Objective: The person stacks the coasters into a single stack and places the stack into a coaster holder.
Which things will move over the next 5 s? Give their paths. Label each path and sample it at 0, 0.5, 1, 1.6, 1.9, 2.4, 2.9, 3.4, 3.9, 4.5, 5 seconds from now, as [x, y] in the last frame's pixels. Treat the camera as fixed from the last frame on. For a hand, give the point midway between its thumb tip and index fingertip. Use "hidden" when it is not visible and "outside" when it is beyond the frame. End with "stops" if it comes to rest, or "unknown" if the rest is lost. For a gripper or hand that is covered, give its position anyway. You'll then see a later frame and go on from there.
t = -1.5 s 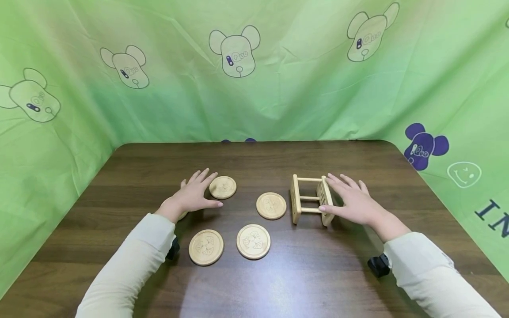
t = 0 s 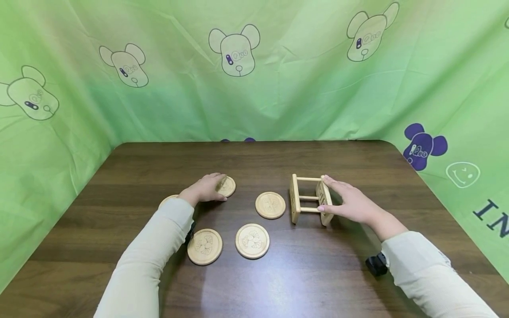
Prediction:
round wooden coaster: [223, 186] [223, 191] [223, 199] stops
round wooden coaster: [173, 207] [173, 207] [173, 207] [173, 207] [173, 207] [173, 207] [173, 207] [174, 207] [174, 207] [179, 205] [194, 201]
left hand: [239, 187] [238, 189] [240, 198] [240, 201] [235, 198] [217, 197] [202, 201] [194, 205] [193, 207] [199, 204] [213, 199]

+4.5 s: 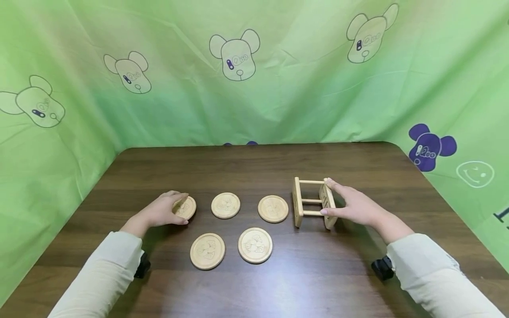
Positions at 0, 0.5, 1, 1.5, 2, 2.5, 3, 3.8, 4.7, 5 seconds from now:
round wooden coaster: [181, 209] [196, 205] [207, 203] [216, 203] [221, 204] [225, 205] stops
left hand: [201, 208] [215, 203] [226, 202] [235, 202] [240, 202] [243, 203] [244, 205] [246, 203] [265, 199] [274, 200]

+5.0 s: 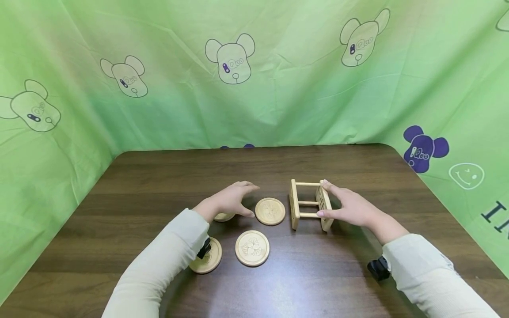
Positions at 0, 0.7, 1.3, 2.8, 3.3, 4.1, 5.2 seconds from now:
round wooden coaster: [270, 211] [270, 211] [270, 212] [249, 197] [235, 196] [220, 203] [221, 206]
left hand: [271, 202] [282, 208] [287, 212] [265, 197] [250, 197] [236, 203] [236, 206]

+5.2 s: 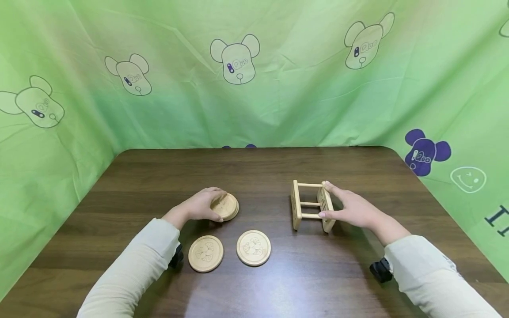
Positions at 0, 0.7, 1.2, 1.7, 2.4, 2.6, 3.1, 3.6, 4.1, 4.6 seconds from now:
round wooden coaster: [206, 254] [206, 254] [206, 254] [206, 254] [206, 254] [206, 254] [206, 254] [207, 254] [208, 252] [211, 235]
left hand: [239, 206] [237, 205] [231, 209] [225, 217] [223, 238] [223, 244] [225, 253] [225, 255] [226, 252] [230, 235]

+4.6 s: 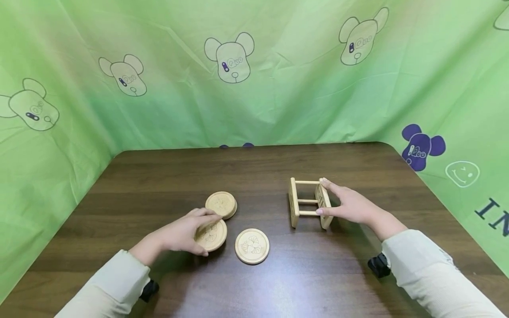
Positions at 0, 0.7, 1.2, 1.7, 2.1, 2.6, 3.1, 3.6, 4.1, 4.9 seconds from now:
round wooden coaster: [209, 234] [217, 209] [218, 204] stops
left hand: [228, 234] [235, 209] [235, 203] [237, 202] [238, 203] [238, 203] [240, 202] [249, 211] [262, 225] [273, 247]

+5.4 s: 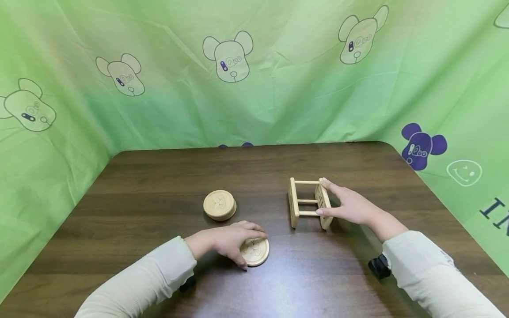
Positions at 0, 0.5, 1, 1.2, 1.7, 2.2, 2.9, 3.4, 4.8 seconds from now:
round wooden coaster: [253, 248] [253, 250] [249, 244] [249, 238] [242, 219] [231, 206] [221, 202] stops
left hand: [272, 251] [269, 252] [267, 245] [266, 238] [260, 220] [249, 206] [239, 202] [235, 201] [235, 195]

